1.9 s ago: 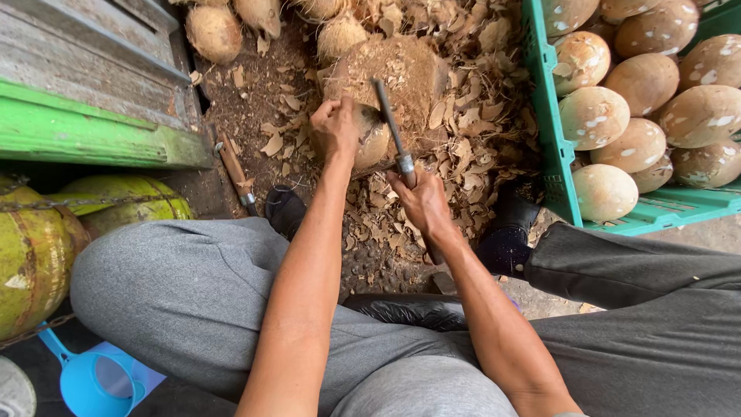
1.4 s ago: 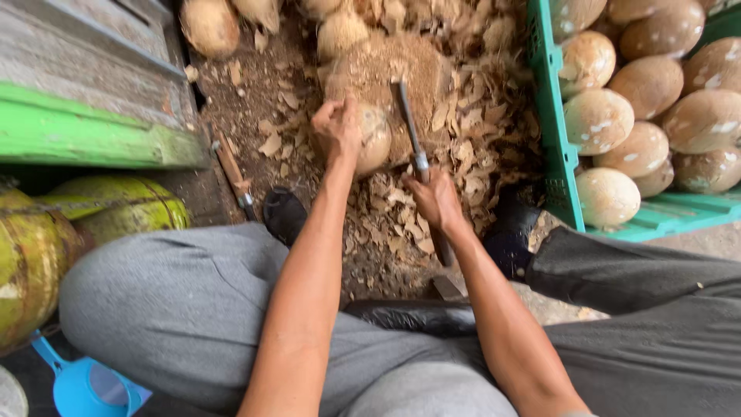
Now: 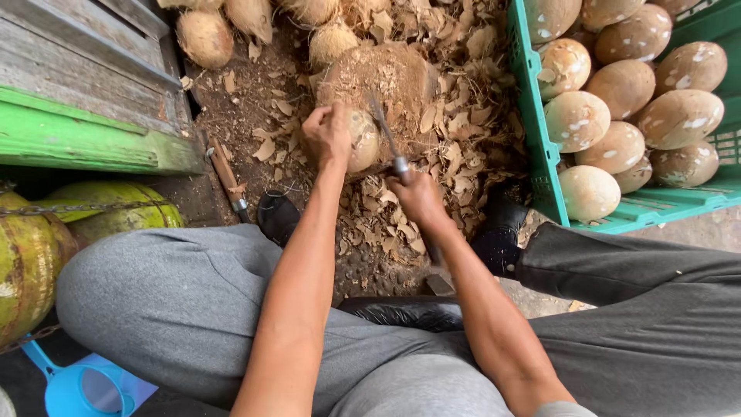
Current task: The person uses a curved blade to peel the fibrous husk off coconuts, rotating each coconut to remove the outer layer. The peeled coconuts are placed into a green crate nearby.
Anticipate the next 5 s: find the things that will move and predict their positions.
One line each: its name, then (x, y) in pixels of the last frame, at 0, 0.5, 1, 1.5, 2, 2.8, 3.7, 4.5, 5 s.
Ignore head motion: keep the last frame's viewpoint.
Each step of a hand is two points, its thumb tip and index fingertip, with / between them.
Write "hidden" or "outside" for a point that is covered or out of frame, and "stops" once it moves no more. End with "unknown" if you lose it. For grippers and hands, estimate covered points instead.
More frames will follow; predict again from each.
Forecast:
wooden-handled cleaver blade: (401, 166) (396, 176) (407, 170) (411, 160) (401, 169) (400, 168) (415, 155) (407, 165) (428, 159)
left hand: (343, 107)/(344, 120) (342, 109)/(345, 120) (340, 105)/(334, 114) (347, 117)/(330, 116) (344, 115)/(334, 116) (337, 115)/(330, 118) (328, 115)/(325, 124) (354, 119)/(333, 116) (330, 117)/(305, 134)
right hand: (390, 181)/(401, 199) (383, 179)/(392, 198) (395, 186)/(399, 189) (392, 170)/(402, 190) (392, 182)/(395, 196) (385, 191)/(394, 203) (397, 172)/(408, 189) (395, 176)/(398, 188) (414, 176)/(421, 186)

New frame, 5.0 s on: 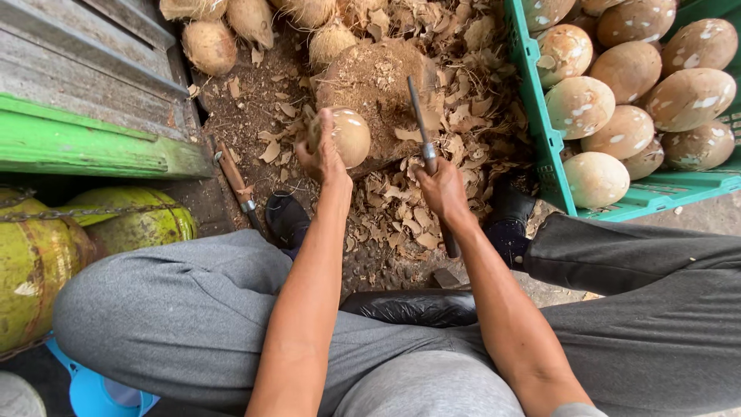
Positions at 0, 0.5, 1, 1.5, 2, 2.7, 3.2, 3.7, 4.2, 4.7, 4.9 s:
partly shelled coconut: (342, 139) (356, 134) (356, 136) (357, 136) (357, 137) (354, 136) (354, 144) stops
wooden-handled cleaver blade: (428, 152) (423, 156) (412, 155) (422, 150) (417, 157) (413, 163) (408, 172) (423, 152) (421, 155) (407, 166) (425, 150)
left hand: (329, 114)/(307, 132) (362, 110)/(340, 106) (353, 97)/(353, 113) (349, 103)/(350, 121) (350, 107)/(349, 123) (346, 103)/(347, 117) (341, 110)/(339, 123) (347, 108)/(346, 124) (350, 109)/(343, 119) stops
right hand: (415, 170)/(423, 179) (408, 174)/(416, 177) (400, 164)/(411, 184) (400, 164)/(410, 182) (401, 161)/(405, 172) (397, 167)/(402, 170) (398, 182)/(398, 189) (407, 165)/(417, 181) (400, 164)/(409, 181) (394, 182)/(396, 188) (404, 163)/(414, 181)

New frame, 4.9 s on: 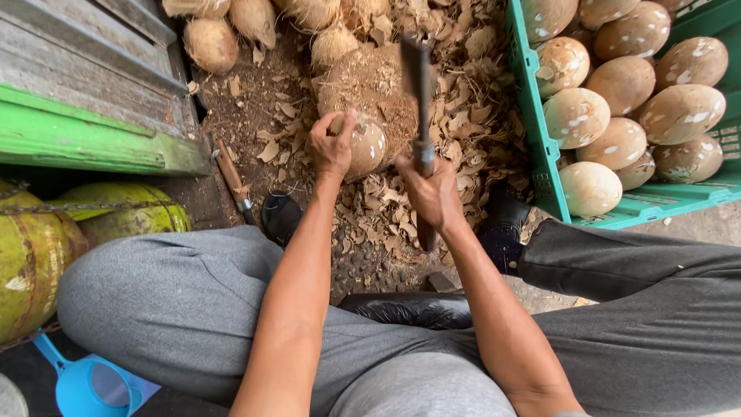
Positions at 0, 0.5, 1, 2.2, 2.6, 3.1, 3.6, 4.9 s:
wooden-handled cleaver blade: (424, 153) (401, 173) (411, 155) (457, 148) (415, 164) (422, 167) (413, 167) (420, 166)
left hand: (349, 115)/(346, 123) (365, 118)/(322, 106) (350, 122)/(325, 116) (336, 106)/(339, 116) (359, 109)/(358, 114) (360, 110)/(363, 115) stops
right hand: (403, 165)/(412, 184) (391, 191)/(402, 201) (393, 173)/(402, 187) (438, 164)/(442, 178) (401, 174)/(411, 189) (404, 170)/(417, 189) (398, 176)/(412, 194) (401, 174)/(408, 192)

